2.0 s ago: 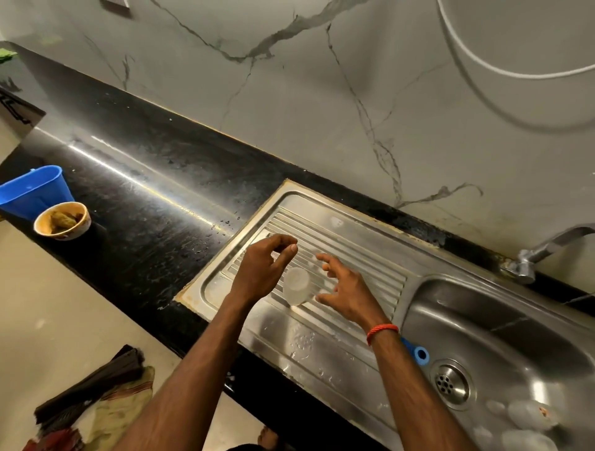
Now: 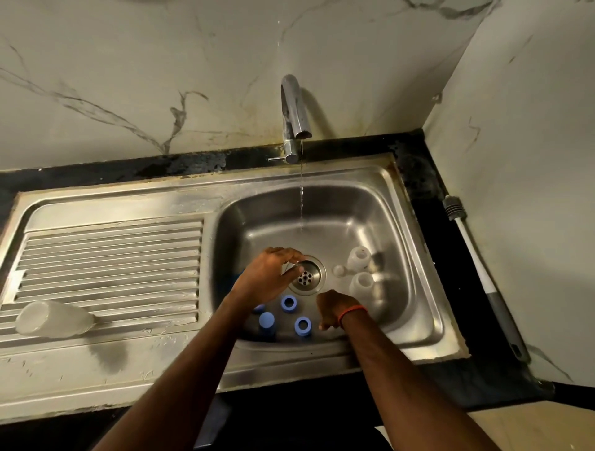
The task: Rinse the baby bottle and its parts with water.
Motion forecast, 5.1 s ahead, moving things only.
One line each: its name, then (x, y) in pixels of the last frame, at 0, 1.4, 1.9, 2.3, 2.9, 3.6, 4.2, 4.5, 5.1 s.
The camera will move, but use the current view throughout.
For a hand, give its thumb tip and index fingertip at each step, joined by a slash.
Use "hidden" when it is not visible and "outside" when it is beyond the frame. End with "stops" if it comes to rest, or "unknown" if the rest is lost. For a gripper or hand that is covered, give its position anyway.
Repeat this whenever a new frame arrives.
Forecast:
clear silicone bottle nipple: hidden hidden (299, 170) (300, 170) (299, 167) (302, 171) (305, 172) (307, 173) (306, 157)
left hand: (302, 267)/(303, 256) (290, 165)/(301, 166) (297, 172)/(305, 179) (302, 177)/(297, 163) (269, 165)/(274, 162) (297, 165)/(302, 158) (298, 167)/(295, 164) (298, 166)/(306, 158) (272, 161)/(275, 154)
right hand: (325, 323)/(327, 311) (298, 155)/(295, 155) (301, 162)/(295, 162) (309, 159)/(295, 168) (307, 162)/(296, 163) (302, 166)/(302, 163) (299, 179)/(292, 168) (296, 173)/(307, 176) (291, 164)/(303, 168)

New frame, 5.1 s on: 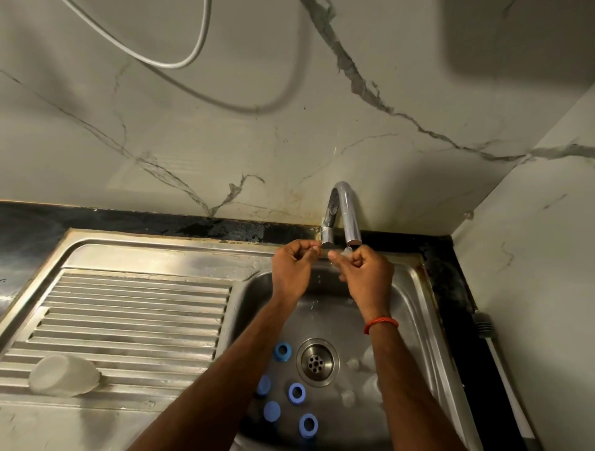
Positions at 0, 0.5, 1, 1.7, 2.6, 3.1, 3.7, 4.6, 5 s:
clear silicone bottle nipple: (347, 253) (348, 262) (325, 295) (155, 319) (118, 383) stops
blue bottle screw ring: (309, 425) (309, 425) (309, 425) (309, 425) (309, 425) (309, 425) (309, 425) (321, 342) (327, 305)
left hand: (314, 249)/(318, 244) (312, 260)/(317, 258) (295, 281)/(298, 277) (132, 299)/(139, 290) (46, 312)/(52, 305) (99, 293)/(105, 284) (240, 301)/(248, 294) (293, 334)/(297, 322) (318, 305)/(318, 295)
right hand: (333, 257)/(344, 263) (333, 264)/(338, 258) (313, 300)/(315, 298) (145, 334)/(145, 316) (114, 392)/(105, 379) (153, 359)/(148, 334) (281, 354)/(284, 339) (307, 438)/(307, 430) (320, 318)/(330, 305)

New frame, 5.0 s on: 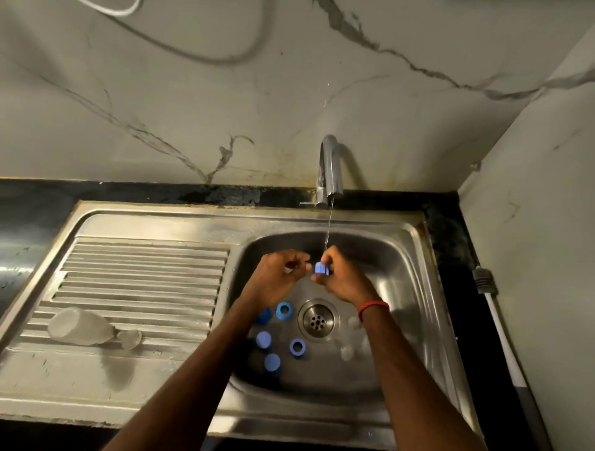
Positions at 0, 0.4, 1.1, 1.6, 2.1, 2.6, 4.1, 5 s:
blue bottle screw ring: (322, 269) (326, 234) hidden hidden (328, 229) (324, 218) (331, 229) (326, 225)
left hand: (308, 267)/(309, 258) (324, 222)/(331, 232) (315, 229)/(329, 226) (311, 223)/(326, 226) (322, 219)/(328, 230) (311, 210)/(323, 214) (318, 221)/(331, 223) (313, 215)/(326, 217)
right hand: (313, 280)/(323, 268) (318, 237)/(325, 220) (317, 221)/(317, 221) (312, 219)/(310, 218) (334, 204)/(318, 221) (321, 217)/(325, 205) (316, 245)/(325, 235) (314, 240)/(320, 221)

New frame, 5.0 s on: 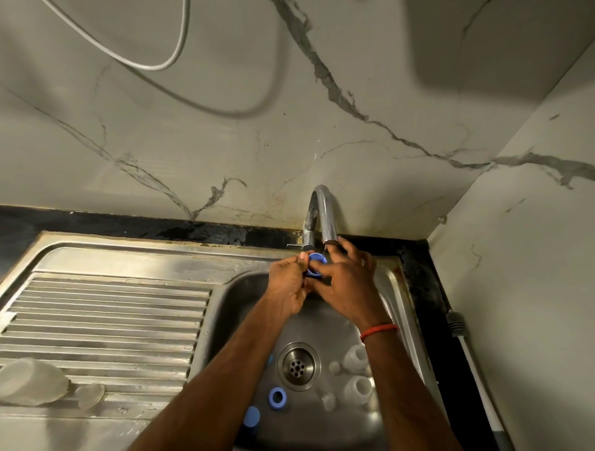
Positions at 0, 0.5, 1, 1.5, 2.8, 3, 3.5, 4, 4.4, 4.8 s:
blue bottle screw ring: (316, 264) (315, 267) (322, 254) (335, 276) (121, 387) (127, 391) stops
left hand: (304, 255)/(317, 256) (302, 257)/(313, 263) (309, 249)/(321, 258) (301, 264)/(304, 274) (55, 325)/(68, 325) (48, 323)/(58, 319) (81, 313)/(90, 311) (199, 297)/(204, 298) (248, 314)/(250, 312) (254, 320)/(254, 321)
right hand: (305, 279)/(310, 261) (305, 278)/(311, 256) (314, 266)/(319, 248) (333, 284)/(325, 261) (120, 400)/(116, 372) (125, 406)/(122, 374) (147, 396)/(134, 357) (251, 349)/(251, 326) (260, 395)/(257, 375) (252, 438)/(240, 416)

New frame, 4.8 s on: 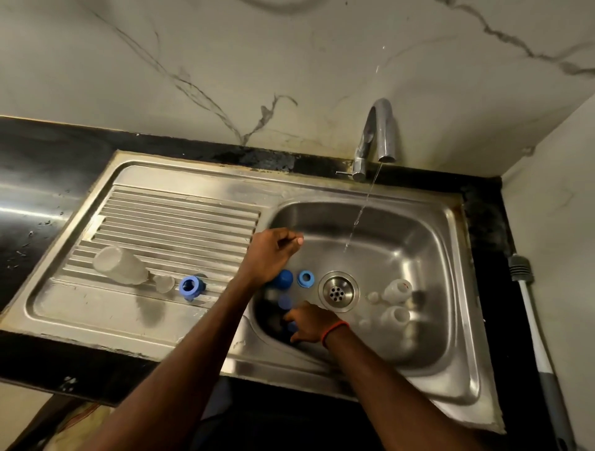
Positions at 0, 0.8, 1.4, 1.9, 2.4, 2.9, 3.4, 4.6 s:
blue bottle cap: (291, 326) (366, 201) (362, 186) (371, 195) (365, 186) (361, 193) (365, 203) (361, 199)
left hand: (300, 239)/(299, 241) (351, 200)/(352, 208) (352, 182)/(359, 190) (358, 183)/(364, 194) (352, 171)/(354, 188) (356, 171)/(363, 182) (331, 176)/(340, 184) (332, 177)/(342, 188)
right hand: (293, 339)/(284, 322) (370, 205)/(375, 188) (374, 167)/(363, 181) (371, 175)/(357, 191) (367, 168)/(349, 181) (363, 169)/(351, 178) (358, 212)/(366, 189) (358, 207)/(368, 185)

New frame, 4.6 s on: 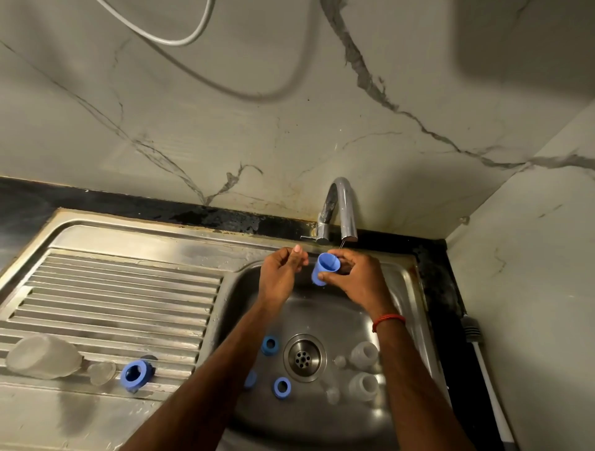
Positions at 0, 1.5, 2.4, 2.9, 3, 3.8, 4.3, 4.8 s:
blue bottle cap: (325, 268) (339, 257) (340, 285) (258, 297) (231, 311) (169, 374) stops
left hand: (297, 247)/(307, 257) (333, 253)/(337, 258) (315, 277)/(314, 282) (246, 283)/(248, 286) (220, 288)/(223, 291) (131, 314)/(135, 315) (169, 302)/(172, 303) (259, 312)/(263, 309)
right hand: (323, 275)/(332, 253) (346, 242)/(329, 252) (329, 295)/(335, 279) (248, 313)/(256, 286) (223, 327)/(226, 296) (172, 390)/(164, 357) (205, 366)/(191, 327) (273, 335)/(277, 318)

